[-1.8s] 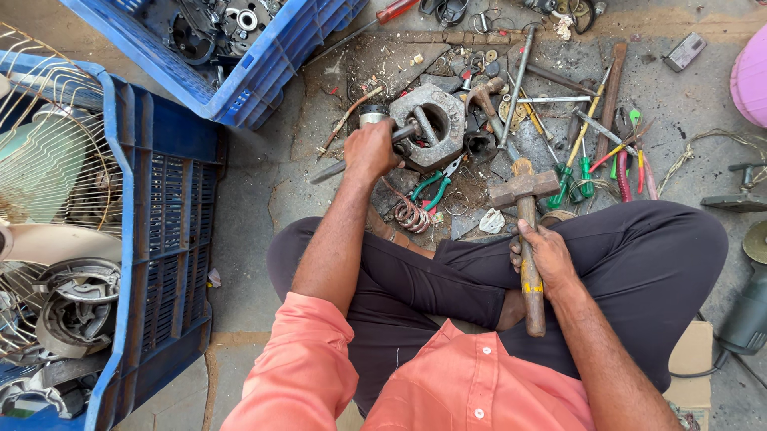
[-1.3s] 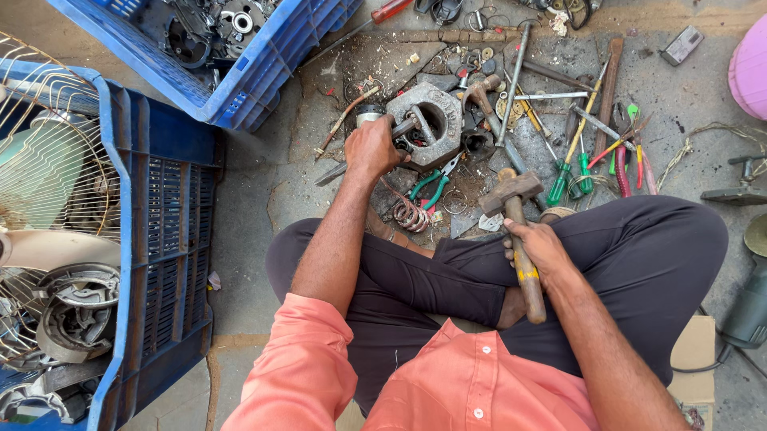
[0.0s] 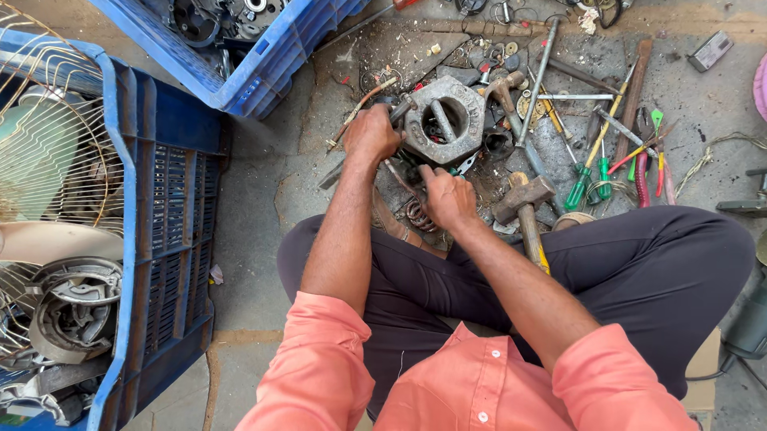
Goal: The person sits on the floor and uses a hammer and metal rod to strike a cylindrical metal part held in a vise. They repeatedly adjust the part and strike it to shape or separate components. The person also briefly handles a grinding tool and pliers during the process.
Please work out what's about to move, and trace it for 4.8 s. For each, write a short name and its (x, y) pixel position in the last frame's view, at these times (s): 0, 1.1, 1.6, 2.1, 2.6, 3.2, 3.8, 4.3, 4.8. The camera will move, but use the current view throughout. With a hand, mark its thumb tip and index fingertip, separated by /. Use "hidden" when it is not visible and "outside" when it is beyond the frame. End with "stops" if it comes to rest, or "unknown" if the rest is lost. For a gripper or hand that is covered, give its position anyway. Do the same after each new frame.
sledge hammer with yellow-taped wooden handle: (529, 224) (529, 224) (529, 224) (529, 224) (529, 224) (529, 224) (529, 224) (529, 224) (540, 245)
steel chisel rod with mushroomed head: (366, 144) (380, 79) (389, 62) (397, 70) (411, 78) (406, 74) (420, 78) (442, 79) (442, 60)
small dark metal part: (418, 177) (446, 138) (438, 134) (444, 135) (451, 135) (457, 137) (464, 135) (471, 133) hidden
left hand: (406, 136)/(391, 117) (406, 83)/(390, 83) (416, 62)/(403, 69) (431, 50)/(426, 65) (444, 62)/(444, 72) (443, 55)/(444, 65) (457, 65)/(453, 75) (472, 65)/(465, 86) (470, 53)/(462, 91)
right hand: (424, 193)/(427, 169) (447, 147)/(451, 128) (437, 148)/(446, 121) (438, 153)/(451, 121) (438, 156)/(456, 129) (453, 145)/(457, 129) (452, 147)/(464, 128) (459, 145)/(470, 123) (527, 237)/(559, 211)

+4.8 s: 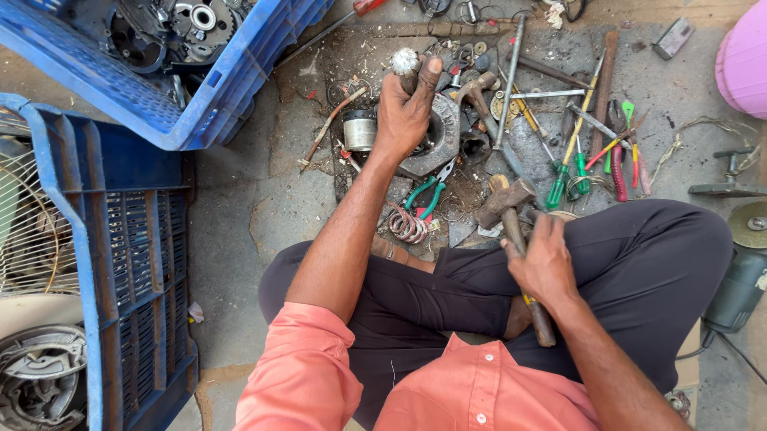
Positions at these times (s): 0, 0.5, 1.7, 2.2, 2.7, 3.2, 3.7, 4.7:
sledge hammer with yellow-taped wooden handle: (519, 245) (514, 239) (489, 124) (659, 73) (753, 71) outside outside (543, 110)
steel chisel rod with mushroomed head: (406, 72) (414, 80) hidden (444, 95) (440, 85) (439, 73) (437, 73) (423, 71)
left hand: (435, 64)/(430, 101) (443, 72)/(428, 106) (451, 91)/(449, 63) (455, 103)/(459, 96) (456, 87)/(450, 94) (457, 83)/(445, 100) (452, 82)/(442, 93) (444, 84)/(444, 90)
right hand: (506, 240)/(535, 212) (498, 242)/(525, 213) (480, 169)/(484, 156) (614, 138)/(638, 113) (589, 122)/(600, 125) (624, 101)/(636, 122) (628, 119)/(640, 102) (544, 123)/(544, 152)

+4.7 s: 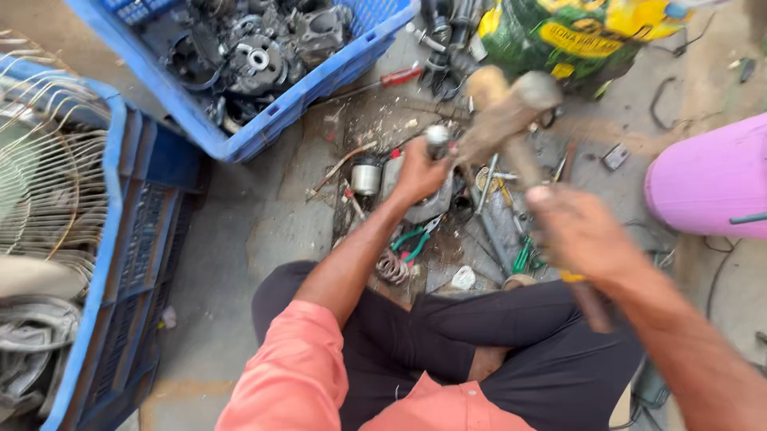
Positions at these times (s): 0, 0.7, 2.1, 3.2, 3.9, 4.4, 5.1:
sledge hammer with yellow-taped wooden handle: (536, 186) (636, 178) (499, 246) (496, 237) stops
steel chisel rod with mushroomed head: (436, 141) (437, 152) (397, 144) (371, 135) (439, 158) (408, 141) (313, 183)
small dark metal part: hidden hidden (419, 196) (425, 187) (482, 181) (707, 330) (654, 313)
left hand: (451, 154)/(450, 159) (455, 161)/(455, 158) (411, 153)/(392, 140) (399, 144)/(379, 134) (467, 188)/(470, 172) (427, 156)/(432, 144) (309, 161)/(316, 163)
right hand: (537, 194)/(532, 218) (592, 193)/(579, 213) (487, 256)/(508, 246) (435, 188)/(436, 182) (465, 198)/(465, 180) (687, 316)/(694, 321) (634, 299)/(651, 312)

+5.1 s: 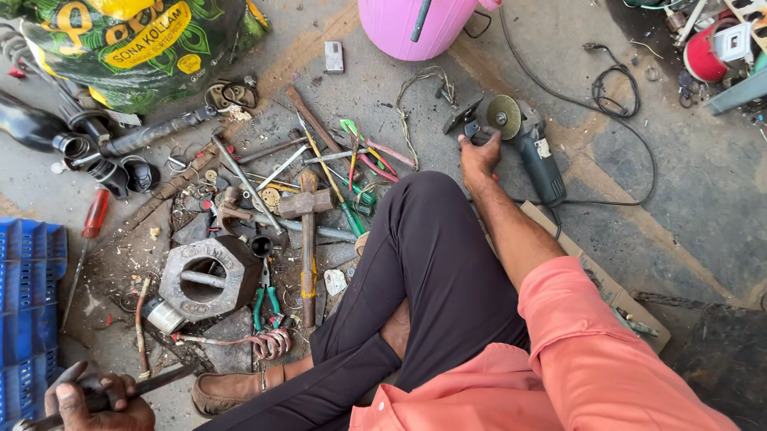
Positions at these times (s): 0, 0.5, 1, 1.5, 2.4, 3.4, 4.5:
steel chisel rod with mushroomed head: (102, 399) (80, 400) (87, 386) (84, 338) (53, 375) (53, 377) (83, 360)
small dark metal part: (478, 132) (483, 123) (467, 114) (285, 133) (257, 322) (221, 289) (222, 295)
left hand: (64, 401)/(86, 382) (40, 400)/(64, 381) (52, 379)/(77, 364) (87, 325)/(88, 321) (51, 361)/(70, 349) (50, 367)/(76, 347) (87, 349)/(100, 333)
right hand: (459, 136)/(480, 130) (476, 126)/(493, 117) (460, 123)/(473, 110) (296, 144)/(281, 129) (286, 324)/(262, 321) (222, 298)/(221, 285) (231, 298)/(223, 291)

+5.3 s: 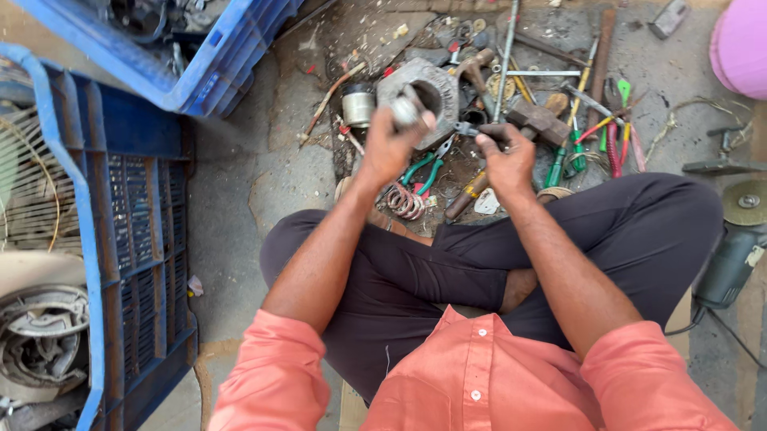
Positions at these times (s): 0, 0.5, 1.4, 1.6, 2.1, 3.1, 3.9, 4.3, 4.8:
steel chisel rod with mushroomed head: (404, 115) (496, 222) (469, 164) stops
small dark metal part: (482, 132) (606, 148) outside outside outside outside (664, 94) (590, 115) (601, 111)
pliers with worn red and pink handles: (623, 144) (623, 144) (632, 141) (619, 134) (591, 118) (616, 74) (506, 147) (499, 149) (515, 144)
left hand: (440, 121)/(431, 124) (481, 231)/(502, 219) (648, 145)/(661, 139) (659, 147)/(663, 139) (650, 152)/(636, 143) (623, 104)/(628, 101) (537, 173)/(531, 165) (514, 185)/(517, 181) (530, 196)/(522, 173)
right hand: (480, 139)/(481, 131) (595, 143)/(599, 138) outside outside outside outside (646, 102)/(653, 96) (592, 128)/(598, 121) (584, 128)/(591, 123)

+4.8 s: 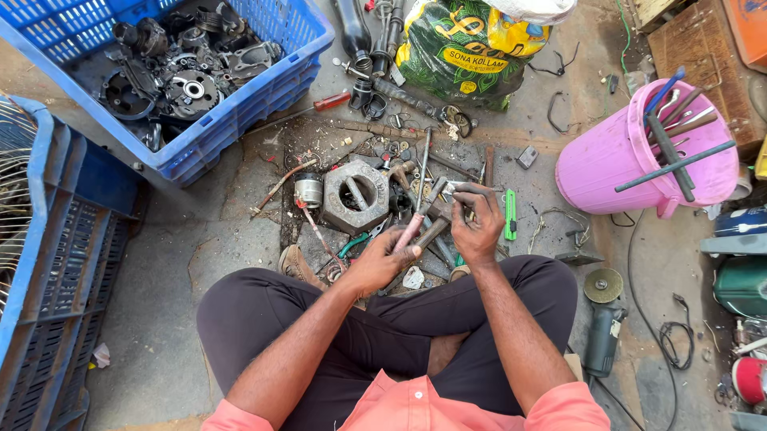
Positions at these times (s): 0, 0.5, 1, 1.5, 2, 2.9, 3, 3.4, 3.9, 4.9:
small dark metal part: (463, 189) (455, 190) (456, 193) (458, 183) (453, 189) (272, 148) (264, 149) (232, 128) (288, 159) (327, 194)
pliers with worn red and pink handles: (416, 223) (414, 227) (416, 224) (416, 223) (411, 222) (287, 191) (279, 191) (259, 180) (298, 199) (327, 226)
coiled copper heating element: (334, 272) (334, 272) (334, 272) (334, 272) (334, 272) (334, 272) (334, 269) (322, 238) (205, 196) (205, 196)
left hand: (422, 250)/(418, 236) (415, 261)/(417, 235) (418, 254)/(416, 226) (417, 251)/(408, 220) (416, 250)/(412, 226) (308, 207)/(298, 202) (303, 205)/(287, 195) (289, 196)/(278, 187) (318, 217)/(310, 213) (334, 247)/(325, 243)
right hand: (454, 201)/(457, 196) (454, 201)/(452, 186) (448, 196)/(456, 185) (460, 186)/(461, 184) (449, 185)/(448, 187) (350, 261)/(352, 250) (335, 265)/(343, 253) (319, 220)/(322, 215) (356, 238)/(357, 231) (422, 228)/(418, 231)

